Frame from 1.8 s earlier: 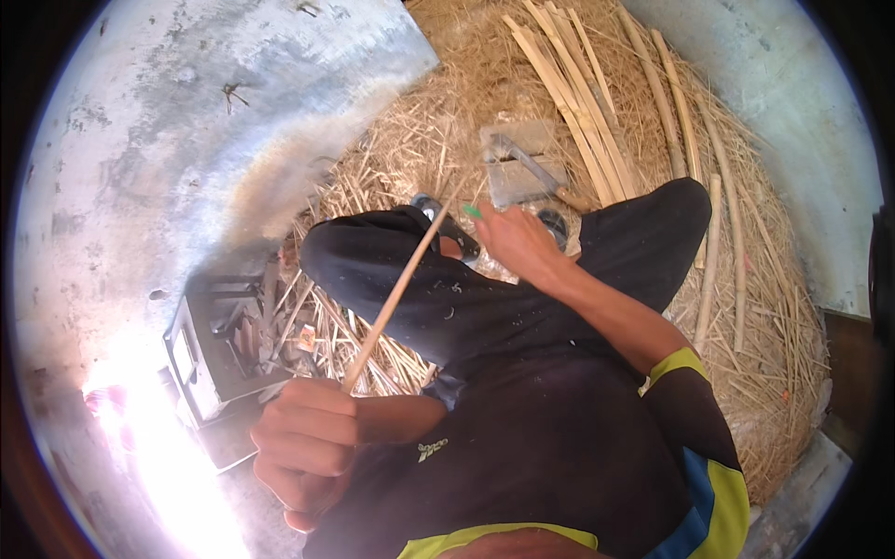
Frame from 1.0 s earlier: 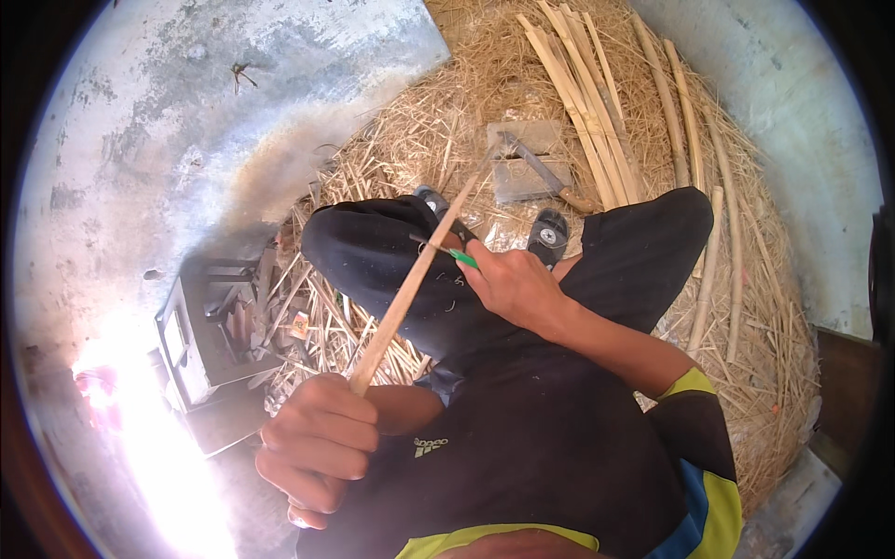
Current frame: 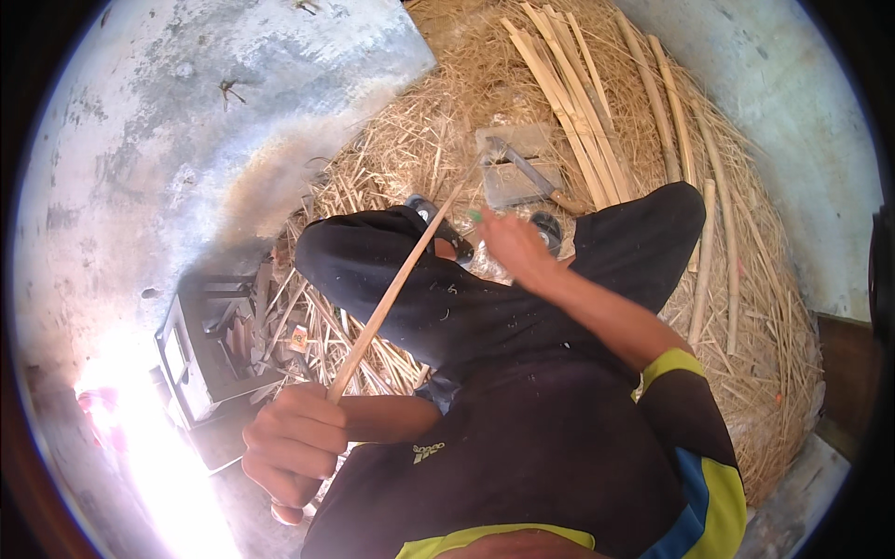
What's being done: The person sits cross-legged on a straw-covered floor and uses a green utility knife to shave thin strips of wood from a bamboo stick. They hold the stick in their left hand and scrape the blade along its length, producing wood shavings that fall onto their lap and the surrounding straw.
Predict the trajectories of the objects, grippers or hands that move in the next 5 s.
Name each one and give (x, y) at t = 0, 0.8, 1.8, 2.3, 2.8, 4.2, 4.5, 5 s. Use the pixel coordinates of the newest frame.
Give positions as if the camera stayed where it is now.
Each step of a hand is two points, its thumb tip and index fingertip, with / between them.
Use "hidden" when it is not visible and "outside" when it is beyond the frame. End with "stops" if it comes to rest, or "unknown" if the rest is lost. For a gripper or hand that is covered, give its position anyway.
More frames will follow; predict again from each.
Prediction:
long flat bamboo strip: (396, 286) (372, 270) (368, 282) (386, 266) (394, 259) (406, 293) stops
green utility knife: (475, 215) (434, 239) (418, 263) (445, 214) (448, 215) (432, 340) (437, 335) (442, 304)
left hand: (296, 516)/(297, 464) (228, 492)/(281, 457) (244, 497)/(297, 464) (239, 492)/(296, 457) (255, 499)/(305, 463) (352, 528)/(338, 478) (363, 538)/(347, 481) (352, 529)/(340, 476)
right hand: (478, 227)/(488, 217) (441, 260)/(453, 256) (432, 278)/(444, 265) (452, 224)/(466, 215) (461, 223)/(472, 215) (432, 341)/(463, 336) (442, 329)/(475, 325) (453, 305)/(471, 309)

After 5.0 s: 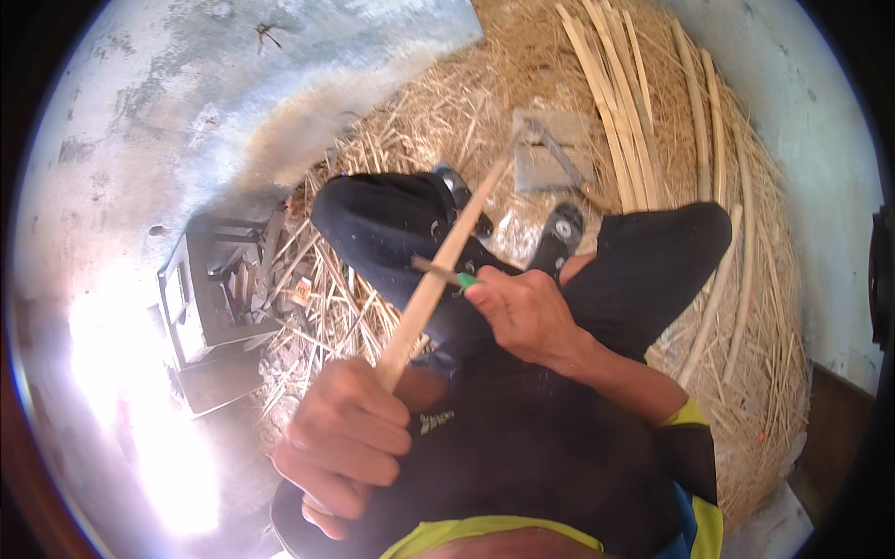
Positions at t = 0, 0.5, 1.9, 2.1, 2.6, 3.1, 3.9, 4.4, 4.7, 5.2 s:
long flat bamboo strip: (443, 263) (452, 252) (422, 243) (415, 233) (403, 223) (398, 239) (394, 278) (331, 326) (318, 348) (336, 334)
green utility knife: (463, 279) (490, 225) (486, 189) (504, 166) (548, 135) (482, 226) (429, 269) (382, 342) (372, 326) (536, 215)
left hand: (340, 521)/(331, 456) (335, 523)/(324, 457) (283, 491)/(289, 445) (268, 491)/(284, 436) (268, 371)/(326, 340) (190, 458)/(258, 417) (220, 473)/(290, 443) (216, 482)/(226, 428) (203, 444)/(246, 418) (211, 442)/(247, 423)
right hand: (475, 283)/(491, 290) (491, 236)/(506, 255) (489, 188)/(506, 208) (504, 172)/(524, 192) (544, 140)/(561, 156) (487, 244)/(500, 241) (439, 297)/(459, 288) (410, 376)/(428, 365) (393, 348)/(408, 337) (536, 236)/(547, 231)

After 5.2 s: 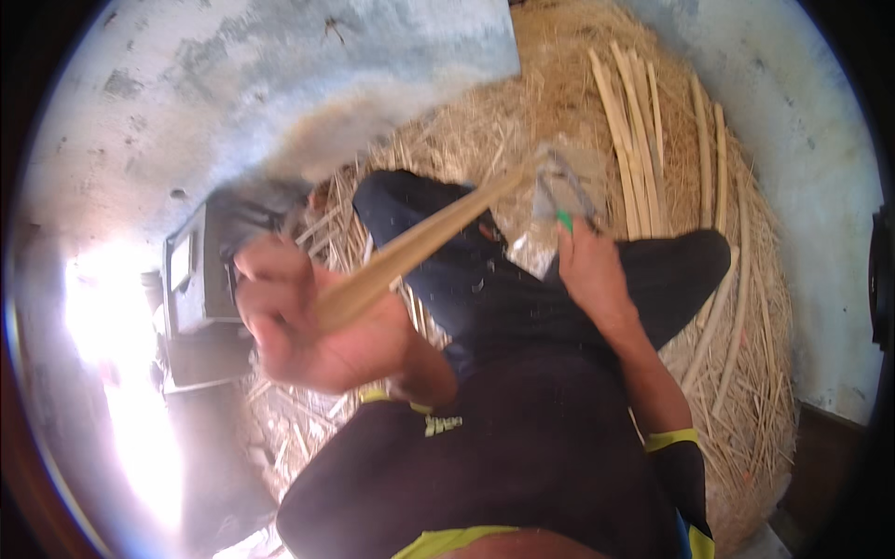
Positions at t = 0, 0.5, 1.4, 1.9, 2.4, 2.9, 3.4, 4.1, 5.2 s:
long flat bamboo strip: (428, 238) (444, 228) (506, 216) (499, 218) (484, 208) (479, 199) (486, 201) (476, 195) (473, 194)
green utility knife: (564, 218) (414, 292) (464, 281) (505, 237) (484, 221) (486, 204) (541, 193) (533, 172) (587, 187)
left hand: (257, 326)/(301, 321) (270, 318)/(308, 297) (308, 388)/(367, 342) (274, 309)/(353, 333) (231, 298)/(339, 315) (224, 263)/(309, 296) (220, 285)/(310, 309) (217, 274)/(297, 306) (198, 270)/(270, 308)
right hand: (562, 234)/(571, 234) (444, 319)/(465, 303) (486, 292)/(508, 282) (504, 256)/(522, 256) (503, 235)/(519, 236) (498, 220)/(513, 218) (530, 209)/(540, 208) (539, 184)/(545, 179) (568, 195)/(574, 196)

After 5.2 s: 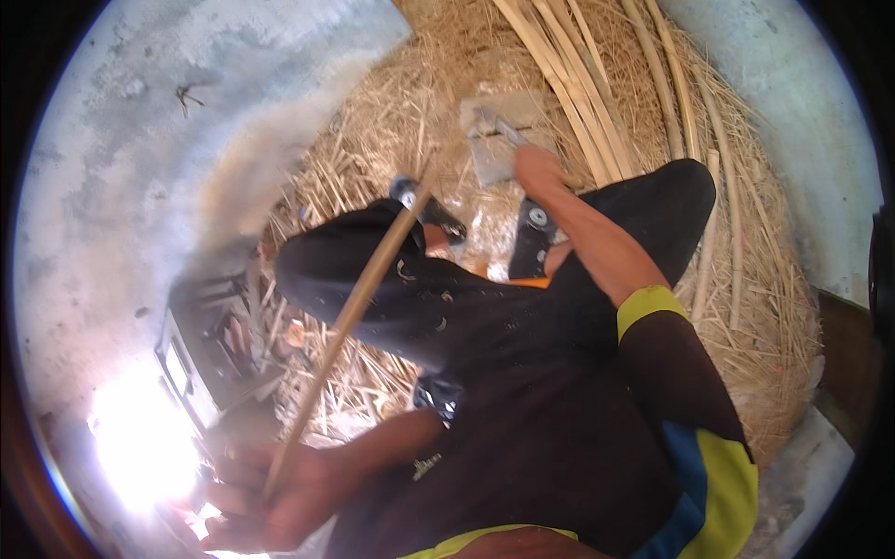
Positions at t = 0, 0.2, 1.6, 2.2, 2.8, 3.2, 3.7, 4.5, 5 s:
long flat bamboo strip: (366, 286) (356, 292) (364, 265) (318, 396) (323, 440) (339, 435) (322, 428) (338, 403) (351, 388)
green utility knife: (516, 144) (489, 152) (524, 140) (390, 318) (379, 383) (404, 335) (391, 311) (393, 272) (511, 189)
left hand: (200, 543)/(257, 529) (201, 539)/(252, 521) (204, 535)/(239, 517) outside/(276, 535) outside/(277, 532) (219, 551)/(278, 541) (206, 538)/(268, 533) (207, 532)/(273, 533) (207, 534)/(263, 532)
right hand: (498, 162)/(505, 158) (487, 160)/(497, 157) (517, 145)/(523, 141) (410, 344)/(421, 330) (410, 423)/(427, 411) (426, 365)/(446, 354) (410, 339)/(425, 326) (417, 279)/(432, 264) (512, 205)/(513, 197)

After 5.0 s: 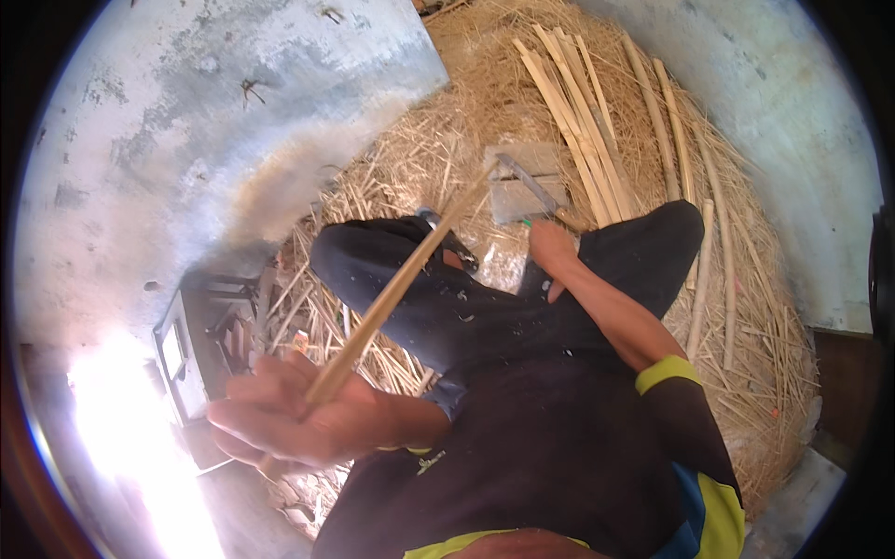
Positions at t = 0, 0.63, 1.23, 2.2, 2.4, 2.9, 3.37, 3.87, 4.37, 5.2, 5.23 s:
long flat bamboo strip: (401, 281) (410, 303) (404, 293) (387, 292) (396, 286) (394, 287) (384, 284) (386, 287) (370, 283) (376, 283) (378, 281)
green utility knife: (526, 221) (436, 300) (424, 293) (436, 246) (533, 222) (389, 327) (437, 255) (424, 266) (404, 251) (417, 256) (431, 241)
left hand: (201, 402)/(262, 425) (287, 412)/(311, 436) (256, 400)/(282, 425) (245, 389)/(246, 391) (245, 399)/(248, 401) (219, 381)/(261, 406) (219, 377)/(269, 419) (219, 375)/(267, 416) (203, 372)/(244, 397) (197, 366)/(245, 396) (197, 365)/(245, 397)
right hand: (526, 234)/(527, 229) (451, 319)/(463, 306) (438, 314)/(446, 296) (469, 247)/(478, 238) (531, 230)/(537, 226) (411, 344)/(421, 325) (440, 282)/(454, 273) (442, 266)/(455, 260) (415, 267)/(421, 245) (437, 260)/(450, 254) (439, 258)/(451, 253)

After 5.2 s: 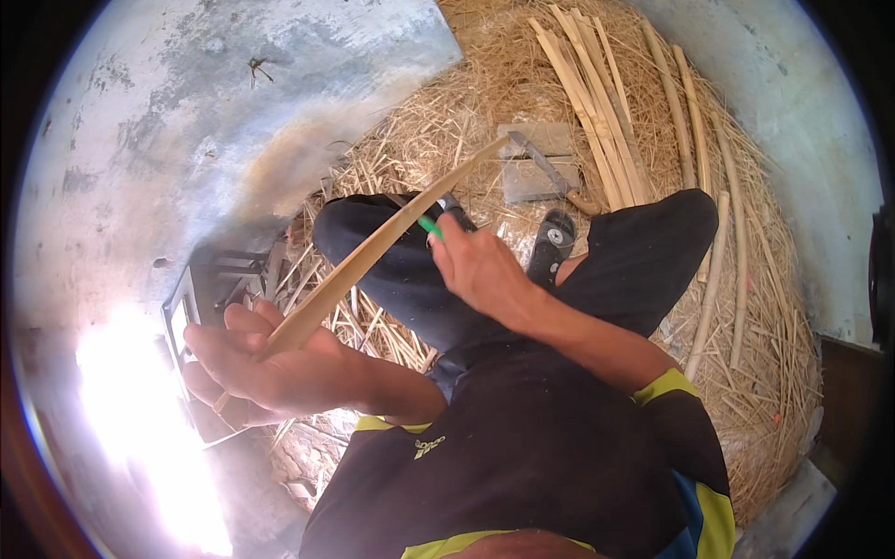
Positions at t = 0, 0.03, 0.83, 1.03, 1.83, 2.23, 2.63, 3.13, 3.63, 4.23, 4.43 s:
long flat bamboo strip: (375, 247) (377, 245) (377, 238) (388, 236) (383, 249) (411, 260) (435, 263) (457, 300) (449, 286) (405, 259) (414, 257)
green utility knife: (428, 225) (443, 211) (428, 208) (466, 191) (509, 177) (446, 297) (451, 336) (478, 358) (474, 269) (434, 266) (434, 270)
left hand: (186, 327)/(232, 360) (186, 327)/(233, 361) (186, 327)/(217, 355) (198, 328)/(225, 356) (213, 337)/(243, 370) (340, 356)/(325, 380) (330, 390)/(338, 410) (425, 441)/(405, 452) (360, 428)/(374, 438) (259, 363)/(282, 393) (266, 365)/(292, 399)
right hand: (448, 230)/(462, 226) (450, 228)/(464, 224) (439, 225)/(451, 217) (473, 201)/(484, 198) (508, 189)/(520, 195) (454, 310)/(470, 319) (445, 354)/(463, 334) (470, 371)/(493, 354) (469, 302)/(495, 302) (436, 280)/(464, 286) (436, 284)/(468, 288)

